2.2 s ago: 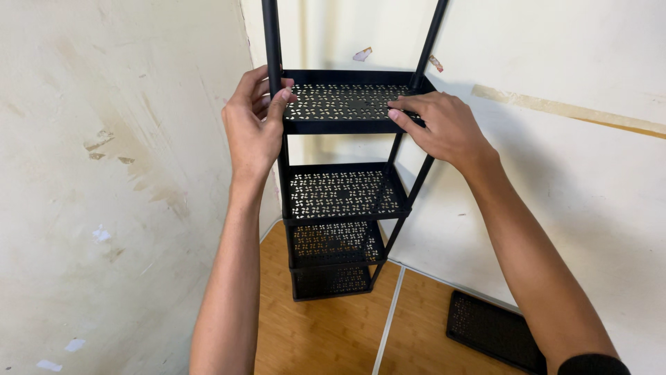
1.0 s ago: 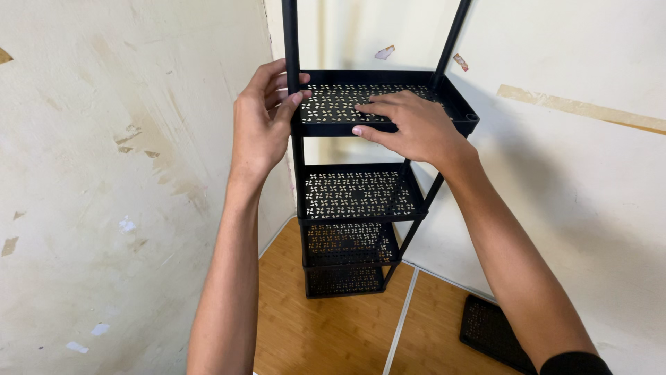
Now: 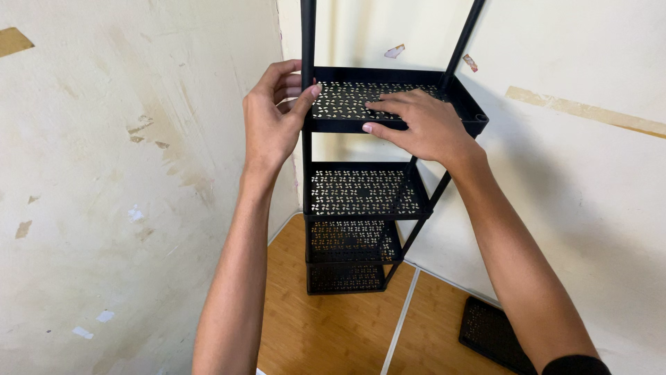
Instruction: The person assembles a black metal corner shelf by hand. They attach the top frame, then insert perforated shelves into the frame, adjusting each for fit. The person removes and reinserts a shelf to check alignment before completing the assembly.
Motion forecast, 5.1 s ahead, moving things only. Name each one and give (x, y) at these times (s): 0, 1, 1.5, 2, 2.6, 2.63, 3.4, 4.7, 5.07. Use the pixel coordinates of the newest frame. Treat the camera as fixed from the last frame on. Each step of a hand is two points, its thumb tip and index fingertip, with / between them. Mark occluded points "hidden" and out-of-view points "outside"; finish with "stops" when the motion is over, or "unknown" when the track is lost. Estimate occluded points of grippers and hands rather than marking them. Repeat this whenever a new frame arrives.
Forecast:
black tiered shelf rack: (364, 186) (366, 187) (366, 187) (366, 187) (364, 186) (364, 186) (360, 183) (382, 191) (396, 194)
black support pole: (308, 49) (306, 47) (306, 48) (306, 50) (309, 54) (309, 54) (314, 50) (333, 60) (335, 64)
left hand: (313, 91)/(304, 67) (311, 102)/(302, 75) (317, 96)/(304, 66) (315, 95)/(314, 65) (313, 99)/(307, 75) (314, 98)/(308, 72) (320, 105)/(311, 72) (339, 113)/(328, 77) (336, 108)/(331, 75)
right hand: (365, 134)/(373, 108) (366, 135)/(374, 109) (366, 135)/(375, 109) (366, 134)/(374, 109) (366, 135)/(374, 109) (366, 135)/(374, 109) (365, 139)/(373, 113) (419, 126)/(420, 105) (424, 127)/(428, 108)

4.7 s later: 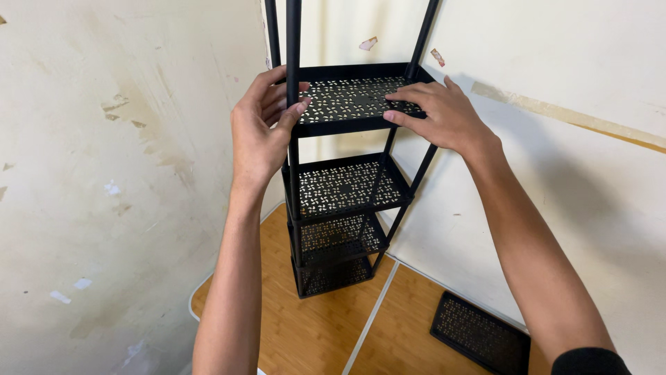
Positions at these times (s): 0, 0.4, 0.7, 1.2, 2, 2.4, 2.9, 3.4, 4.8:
black tiered shelf rack: (347, 182) (360, 186) (363, 187) (366, 189) (365, 187) (369, 189) (375, 202) (373, 201) (378, 206)
black support pole: (293, 54) (295, 57) (291, 56) (294, 56) (298, 62) (297, 67) (293, 66) (294, 62) (307, 44)
left hand: (300, 105)/(289, 70) (297, 100)/(292, 68) (298, 96)/(294, 64) (304, 101)/(293, 75) (305, 105)/(299, 77) (303, 109)/(296, 81) (301, 105)/(294, 79) (307, 106)/(287, 73) (318, 106)/(313, 87)
right hand: (386, 120)/(392, 99) (390, 121)/(400, 103) (388, 121)/(400, 102) (389, 124)/(401, 103) (428, 131)/(402, 106) (426, 128)/(405, 105) (434, 135)/(411, 113) (396, 144)/(407, 121) (390, 144)/(405, 121)

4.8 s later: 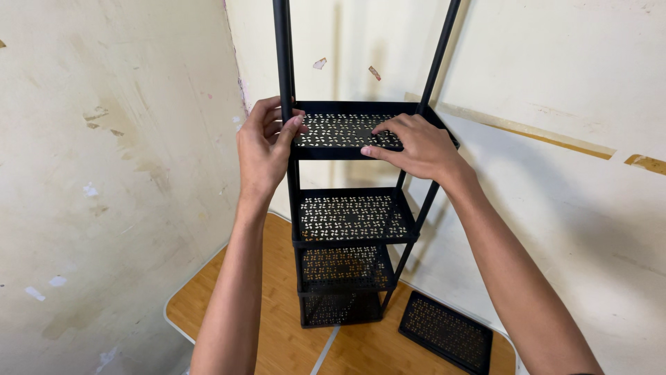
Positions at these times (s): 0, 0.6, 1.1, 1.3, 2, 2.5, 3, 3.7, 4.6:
left hand: (294, 118)/(290, 102) (291, 124)/(287, 100) (291, 124)/(286, 100) (294, 126)/(289, 97) (294, 131)/(287, 102) (295, 129)/(288, 105) stops

